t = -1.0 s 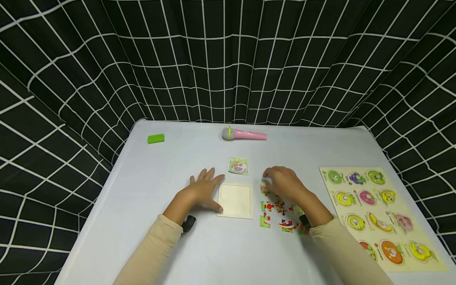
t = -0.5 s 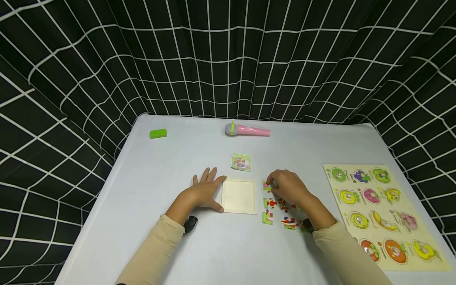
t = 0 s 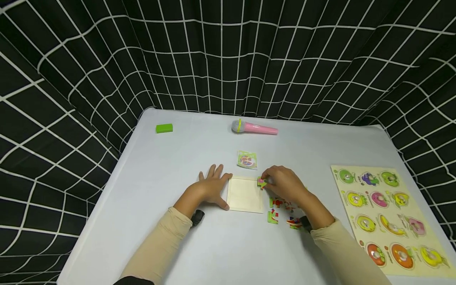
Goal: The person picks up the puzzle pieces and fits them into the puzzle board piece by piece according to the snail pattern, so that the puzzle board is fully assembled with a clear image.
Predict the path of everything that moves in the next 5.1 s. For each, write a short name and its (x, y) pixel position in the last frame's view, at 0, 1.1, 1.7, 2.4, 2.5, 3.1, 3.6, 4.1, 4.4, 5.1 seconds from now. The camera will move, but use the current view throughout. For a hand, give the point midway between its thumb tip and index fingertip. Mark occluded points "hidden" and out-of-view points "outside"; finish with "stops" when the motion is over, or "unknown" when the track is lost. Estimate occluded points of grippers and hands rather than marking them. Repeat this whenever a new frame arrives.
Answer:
green corner puzzle piece with pink flower: (261, 184) (235, 184) stops
green edge puzzle piece with red tab: (289, 189) (289, 189) (288, 189) (287, 189) (288, 190) (285, 188) (255, 185) (246, 184) stops
right hand: (268, 184) (241, 185) (274, 180) (294, 190) (294, 190) (290, 189) (261, 185) (250, 186) (249, 187) (261, 183)

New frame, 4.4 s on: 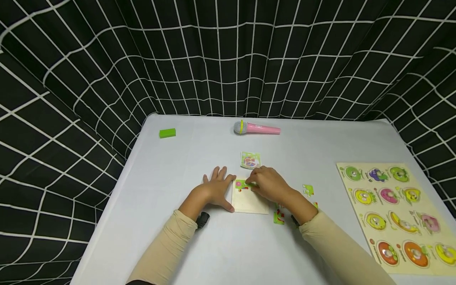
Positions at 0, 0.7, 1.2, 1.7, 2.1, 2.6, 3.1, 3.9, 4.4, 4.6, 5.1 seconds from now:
green corner puzzle piece with white spots: (309, 190) (309, 190) (309, 190) (309, 190) (309, 191) (289, 187) (262, 186) stops
right hand: (253, 188) (265, 183) (300, 187) (316, 192) (316, 192) (296, 187) (269, 187) (265, 188) (278, 192) (285, 199) (286, 205)

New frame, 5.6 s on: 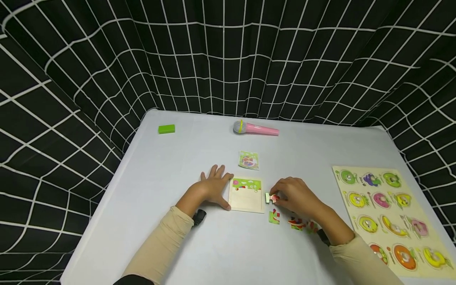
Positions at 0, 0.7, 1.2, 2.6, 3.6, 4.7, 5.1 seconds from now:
red and green edge puzzle piece: (272, 198) (240, 193) stops
red multicolored center puzzle piece: (290, 203) (290, 203) (290, 203) (289, 203) (291, 205) (248, 195) (247, 194)
right hand: (277, 200) (246, 194) (244, 194) (292, 205) (297, 205) (254, 196) (252, 195)

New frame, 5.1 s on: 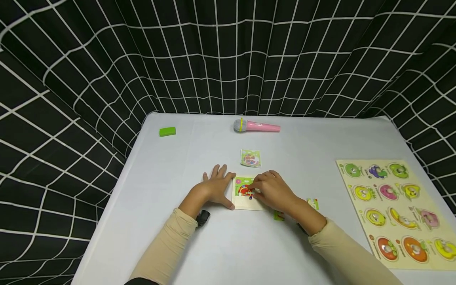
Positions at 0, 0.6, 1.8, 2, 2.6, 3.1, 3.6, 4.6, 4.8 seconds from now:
cream and green edge puzzle piece: (313, 203) (313, 203) (312, 204) (312, 203) (282, 196) (259, 193) stops
right hand: (256, 193) (255, 194) (319, 205) (320, 205) (290, 196) (266, 194) (264, 195) (280, 211) (282, 215)

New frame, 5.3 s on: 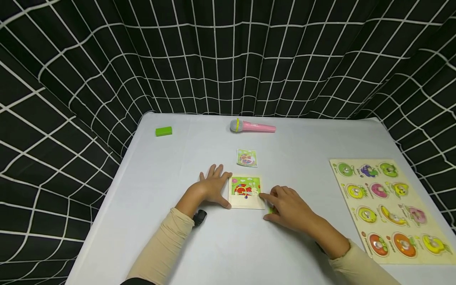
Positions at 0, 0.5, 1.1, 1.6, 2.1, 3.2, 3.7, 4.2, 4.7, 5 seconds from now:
green L-shaped corner puzzle piece: (273, 211) (272, 211) (273, 211) (242, 201) (237, 200) stops
right hand: (267, 207) (274, 210) (275, 209) (248, 202) (242, 202) (266, 204) (297, 218) stops

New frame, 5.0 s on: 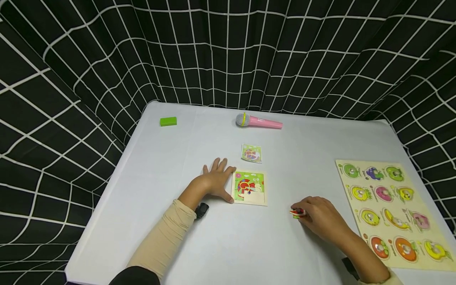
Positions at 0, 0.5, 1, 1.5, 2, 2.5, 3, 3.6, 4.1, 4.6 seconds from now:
purple, red and white edge puzzle piece: (297, 213) (273, 203) (251, 195) stops
red and green corner puzzle piece: hidden hidden hidden hidden (317, 218) (316, 219) (315, 220) (314, 219) (280, 203) (260, 198)
right hand: (300, 214) (278, 206) (256, 198) (253, 198) (253, 199) (284, 202) (316, 222) (317, 219) (286, 204) (265, 201)

